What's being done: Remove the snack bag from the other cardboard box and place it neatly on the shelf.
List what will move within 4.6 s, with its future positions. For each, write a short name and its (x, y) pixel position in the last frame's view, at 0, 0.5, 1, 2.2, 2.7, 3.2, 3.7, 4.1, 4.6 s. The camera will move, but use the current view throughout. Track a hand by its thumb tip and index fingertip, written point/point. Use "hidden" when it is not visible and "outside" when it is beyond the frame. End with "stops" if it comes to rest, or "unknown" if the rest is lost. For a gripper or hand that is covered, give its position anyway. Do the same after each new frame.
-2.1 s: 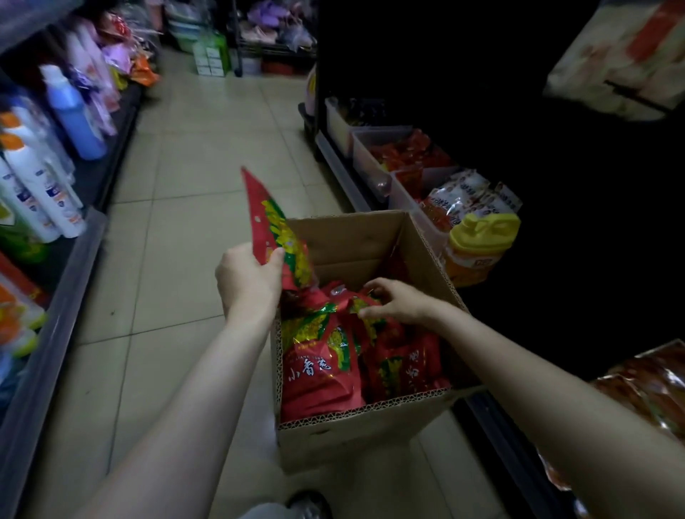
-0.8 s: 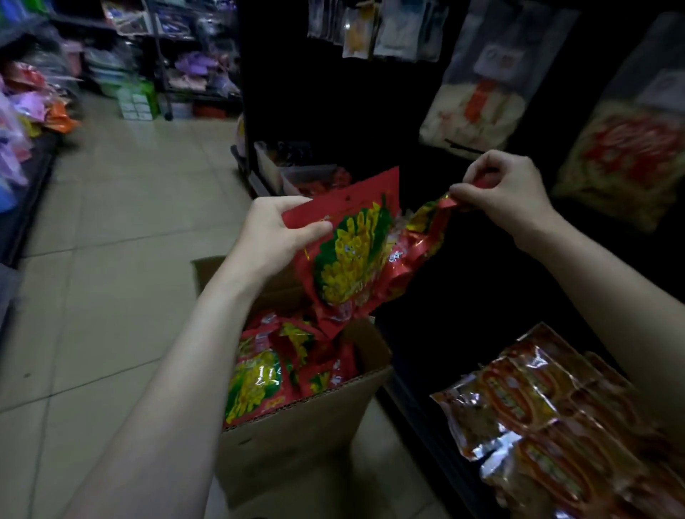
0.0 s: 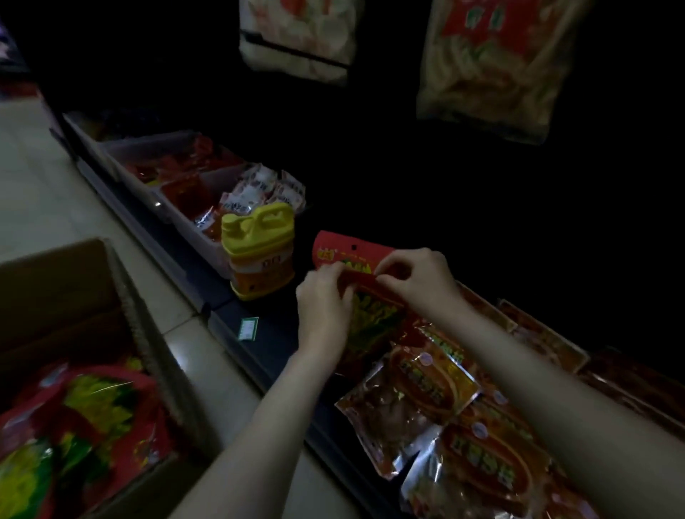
red snack bag: (369, 316) (371, 312) (370, 308) (383, 324) (365, 324) stops
red snack bag: (351, 255) (404, 269) (400, 277) (417, 291) stops
orange sweet potato chip bag: (409, 398) (409, 398) (409, 398) (409, 398) (400, 410) (388, 428) stops
left hand: (349, 280)/(348, 259) (368, 362)/(345, 318) (393, 350)/(373, 290) unknown
right hand: (376, 272)/(375, 270) (427, 282)/(422, 276) (414, 299)/(421, 288) (426, 323)/(446, 296) unknown

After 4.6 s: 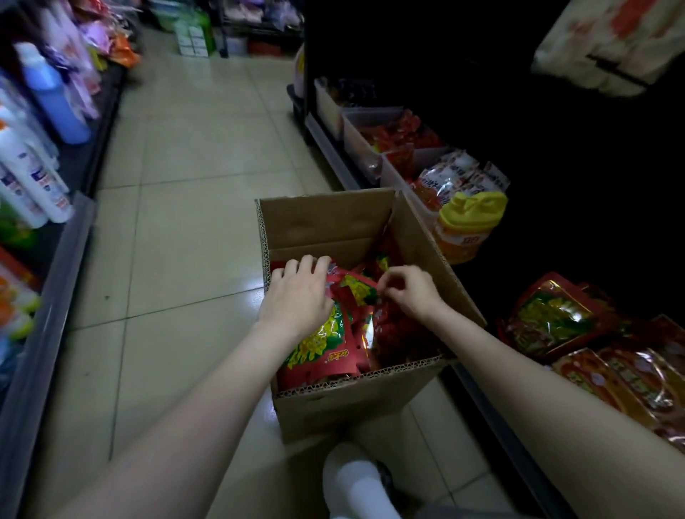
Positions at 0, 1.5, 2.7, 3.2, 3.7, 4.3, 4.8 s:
red snack bag: (362, 296) (509, 238) (522, 355) (504, 352) (600, 288) (549, 314) (539, 322)
red snack bag: (319, 337) (426, 241) (492, 318) (464, 301) (468, 290) (496, 344) (466, 315)
left hand: (327, 284)/(325, 248) (443, 203)/(437, 186) (464, 305)/(461, 304) (438, 299)/(430, 299) (442, 296)/(433, 295) (471, 328)/(467, 325) (440, 299)/(434, 302)
right hand: (392, 290)/(378, 291) (508, 170)/(511, 167) (562, 325)/(564, 286) (505, 342)/(508, 302) (615, 292)/(615, 293) (567, 335)/(575, 322) (493, 357)/(497, 327)

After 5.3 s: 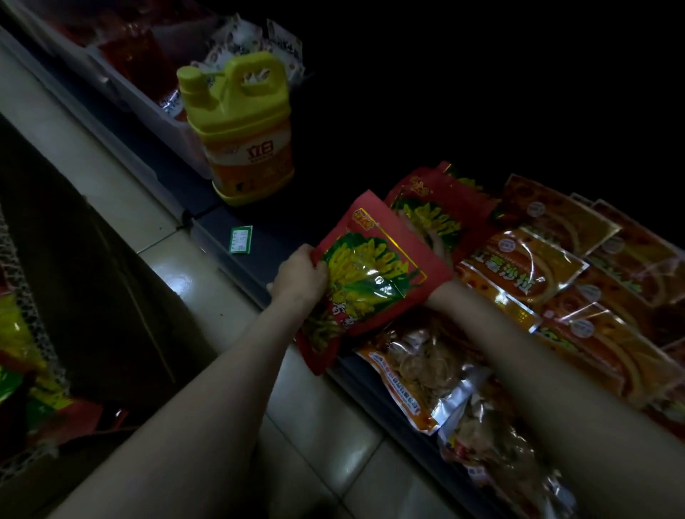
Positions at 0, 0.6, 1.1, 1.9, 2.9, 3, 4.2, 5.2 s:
open cardboard box: (80, 364) (80, 364) (80, 364) (80, 364) outside outside outside outside
red snack bag: (364, 276) (375, 275) (381, 271) (369, 281) stops
left hand: (322, 260)/(320, 254) (356, 288)/(336, 246) (380, 316)/(352, 255) (29, 375)/outside outside outside outside outside
right hand: (390, 287)/(397, 259) (375, 304)/(377, 232) (390, 289)/(391, 217) (275, 354)/(297, 137) outside outside/(9, 261) outside outside

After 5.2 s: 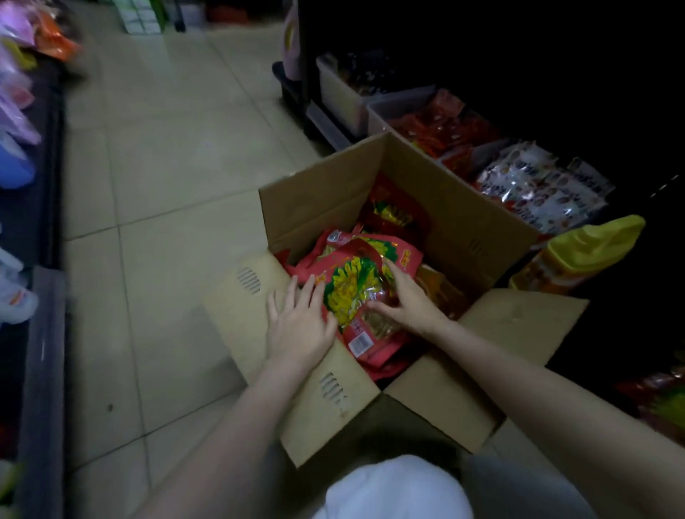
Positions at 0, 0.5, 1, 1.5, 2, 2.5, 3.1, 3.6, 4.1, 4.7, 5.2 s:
open cardboard box: (385, 305) (390, 271) stops
yellow detergent jug: (573, 260) (573, 260) (573, 260) (573, 260) (573, 260) (573, 260) (573, 260) (575, 255) (587, 263) (594, 246) (597, 242)
red snack bag: (355, 296) (363, 232) (337, 242) (553, 121) outside (665, 305) (649, 292) (640, 294) stops
red snack bag: (385, 251) (382, 262) (378, 273) (680, 162) outside outside outside stops
left hand: (334, 304)/(321, 273) (355, 241)/(308, 230) (333, 265)/(307, 237) (522, 144)/(523, 115) outside (619, 317)/(608, 274) (595, 349)/(617, 318) (563, 308)/(575, 290) (571, 298)/(547, 254) (574, 269)/(552, 241) (625, 250)/(619, 218)
right hand: (365, 307)/(382, 259) (371, 248)/(380, 203) (379, 265)/(409, 239) (678, 72)/(667, 68) outside outside (638, 324)/(659, 289) (649, 267)/(673, 231) (637, 234)/(631, 211) (646, 240)/(649, 207) outside

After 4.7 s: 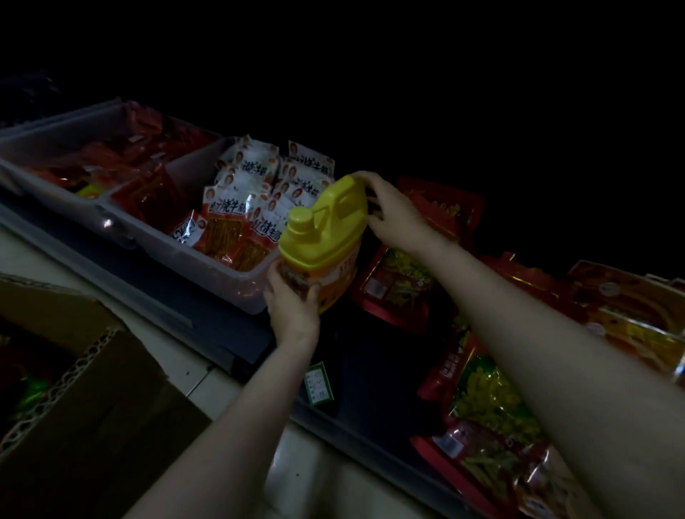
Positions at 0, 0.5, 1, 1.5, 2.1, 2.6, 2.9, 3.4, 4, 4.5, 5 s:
pair of red snack bags: hidden outside outside outside hidden (148, 169) (424, 299) (400, 331) (387, 326) stops
left hand: (313, 282)/(279, 256) (281, 266)/(261, 218) outside outside outside outside (357, 281)/(339, 294) (387, 375)/(353, 308) (334, 320)/(327, 261) outside outside
right hand: (365, 216)/(351, 177) (377, 229)/(376, 173) outside outside unknown

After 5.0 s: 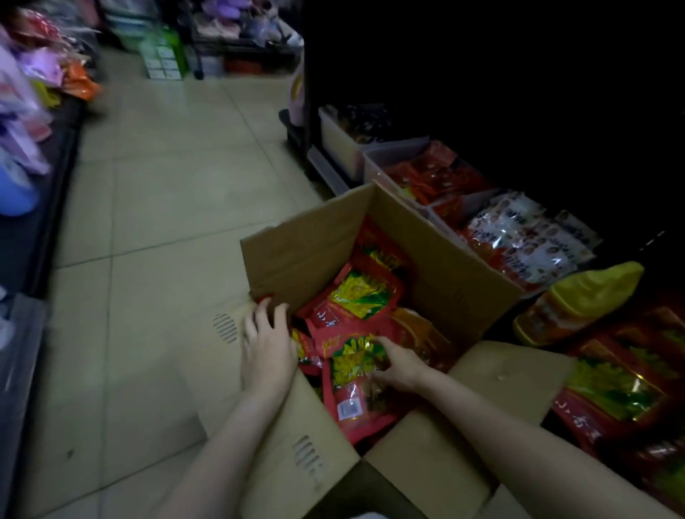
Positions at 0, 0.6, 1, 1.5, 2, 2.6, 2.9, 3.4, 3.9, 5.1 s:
red snack bag: (359, 377) (397, 286) (485, 202) outside outside outside outside (675, 485) (657, 488) (657, 488)
red snack bag: (302, 348) (319, 298) (430, 220) (679, 238) outside outside outside outside outside hidden
left hand: (288, 354)/(282, 323) (309, 259)/(307, 262) (429, 141)/(436, 131) outside outside outside/(662, 469) outside/(675, 428) (668, 495)/(671, 417) outside (565, 203)/(572, 173)
right hand: (367, 378)/(376, 338) (405, 289)/(406, 245) (487, 235)/(525, 131) outside outside outside outside outside outside (626, 230)/(636, 203)

